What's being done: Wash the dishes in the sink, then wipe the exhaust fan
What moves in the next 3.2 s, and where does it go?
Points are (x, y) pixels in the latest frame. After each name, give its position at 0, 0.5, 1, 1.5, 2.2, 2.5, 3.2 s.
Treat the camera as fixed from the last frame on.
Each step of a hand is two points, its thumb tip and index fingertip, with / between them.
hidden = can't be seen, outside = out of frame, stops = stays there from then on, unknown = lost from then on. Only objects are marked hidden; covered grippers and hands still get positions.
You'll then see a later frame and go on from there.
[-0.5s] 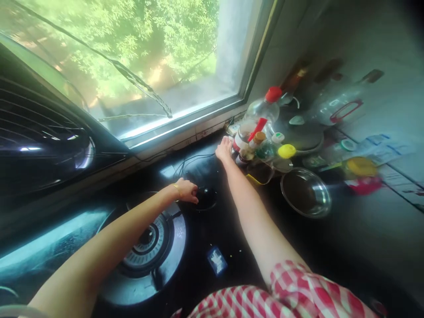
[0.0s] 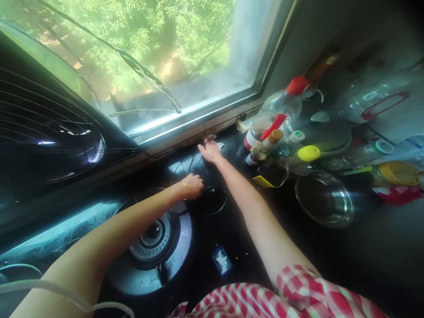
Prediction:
white wiping cloth: (215, 144) (207, 147) (200, 171) (241, 161) (257, 226) (252, 190) (288, 205)
black power cord with plug: (211, 195) (212, 213) (212, 159) (212, 45) (235, 149) (235, 155) (235, 155)
left hand: (200, 194)/(198, 194) (208, 232)/(203, 217) (211, 239)/(209, 240) (196, 69)/(200, 76) (230, 153)/(224, 138) (226, 178)/(224, 164) outside/(179, 309)
right hand: (199, 146)/(204, 138) (197, 153)/(190, 144) (195, 177)/(184, 174) (244, 172)/(236, 163) (261, 238)/(247, 232) (260, 204)/(247, 197) (281, 217)/(281, 202)

